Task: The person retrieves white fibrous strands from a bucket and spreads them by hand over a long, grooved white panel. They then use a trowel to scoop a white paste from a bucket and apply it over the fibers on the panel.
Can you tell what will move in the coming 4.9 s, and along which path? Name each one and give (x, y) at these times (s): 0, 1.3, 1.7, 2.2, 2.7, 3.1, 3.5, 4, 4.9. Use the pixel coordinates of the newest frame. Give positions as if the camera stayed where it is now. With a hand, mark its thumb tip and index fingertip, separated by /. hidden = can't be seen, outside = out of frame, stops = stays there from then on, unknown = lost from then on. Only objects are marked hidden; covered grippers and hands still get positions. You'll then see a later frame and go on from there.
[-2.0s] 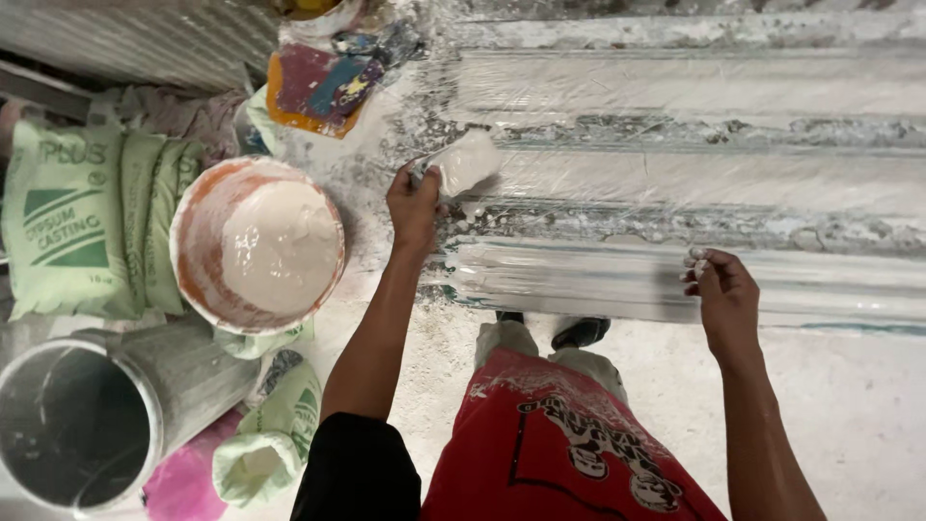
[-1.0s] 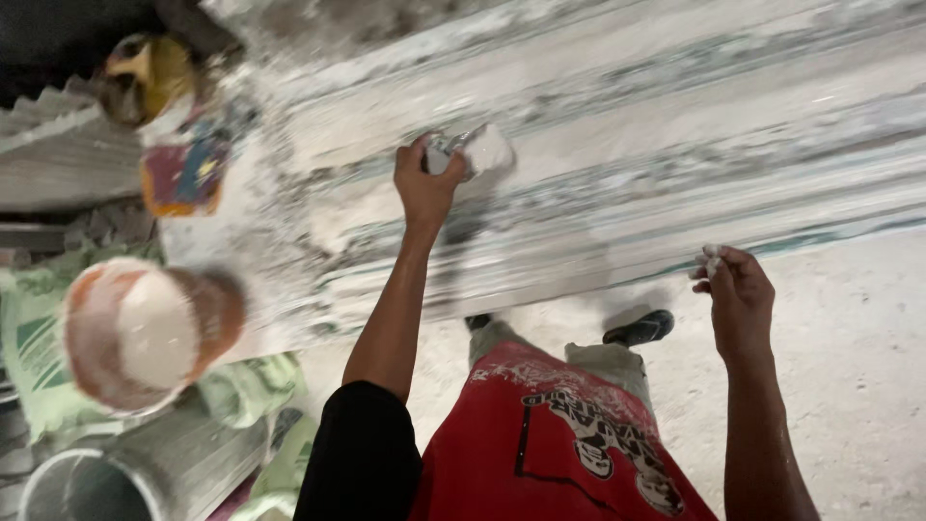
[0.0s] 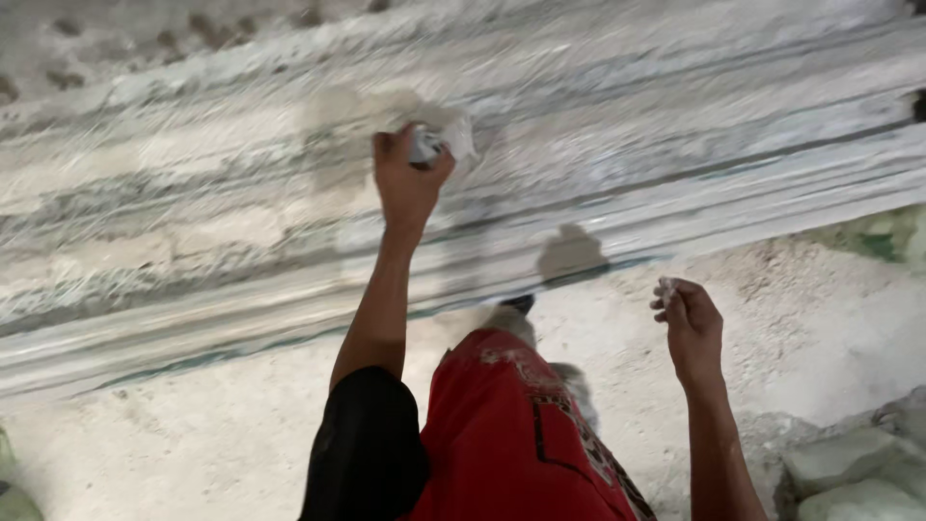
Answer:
small plaster-coated plastic scoop: (441, 143) outside (853, 34) (417, 233) (208, 411) outside outside outside outside
left hand: (444, 151)/(421, 125) (924, 51)/outside (864, 46)/(835, 16) (429, 256)/(398, 251) (210, 441)/(216, 419) outside outside outside outside
right hand: (671, 293)/(664, 283) outside outside (589, 186)/(584, 193) (327, 279)/(322, 277) (103, 304)/(102, 303) outside outside outside

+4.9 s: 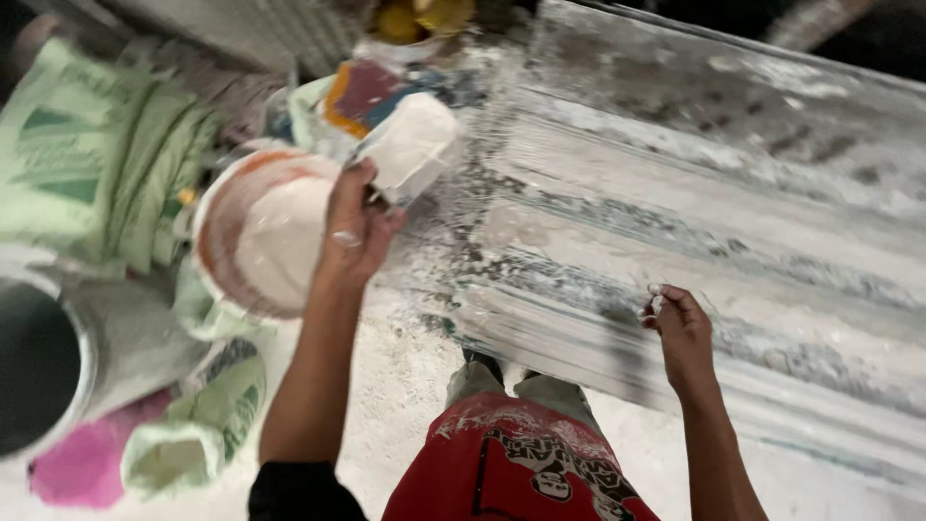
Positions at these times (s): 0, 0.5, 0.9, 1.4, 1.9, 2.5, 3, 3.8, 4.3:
small plaster-coated plastic scoop: (408, 148) (517, 136) (519, 135) (677, 163) outside outside outside outside outside
left hand: (364, 162)/(377, 154) (501, 128)/(497, 130) (513, 131)/(501, 113) (673, 159)/(661, 132) outside outside outside outside outside
right hand: (663, 301)/(654, 292) (730, 386)/(728, 374) (743, 392)/(740, 380) (856, 454)/(852, 440) outside outside outside outside outside

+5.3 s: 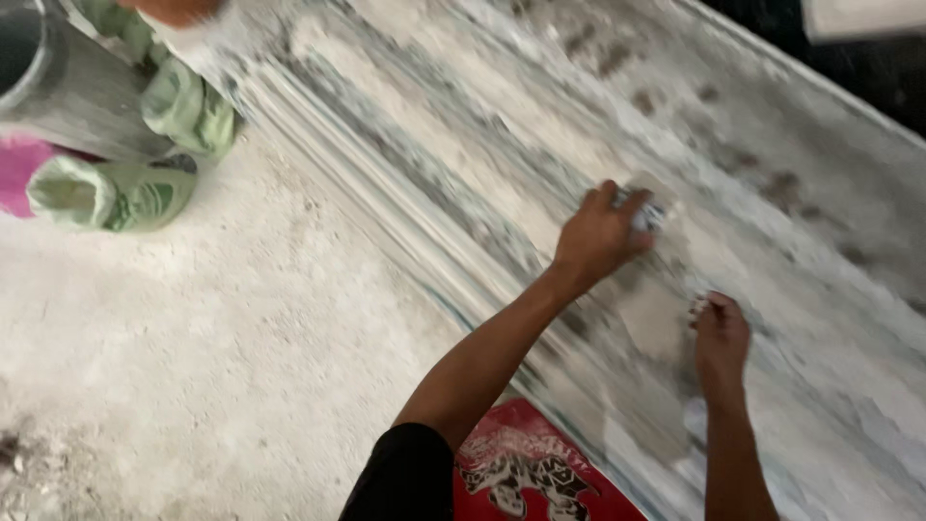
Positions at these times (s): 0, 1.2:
small plaster-coated plastic scoop: (647, 207) outside
left hand: (647, 243)/(643, 192) outside
right hand: (705, 305)/(703, 294) (420, 131)/(423, 127)

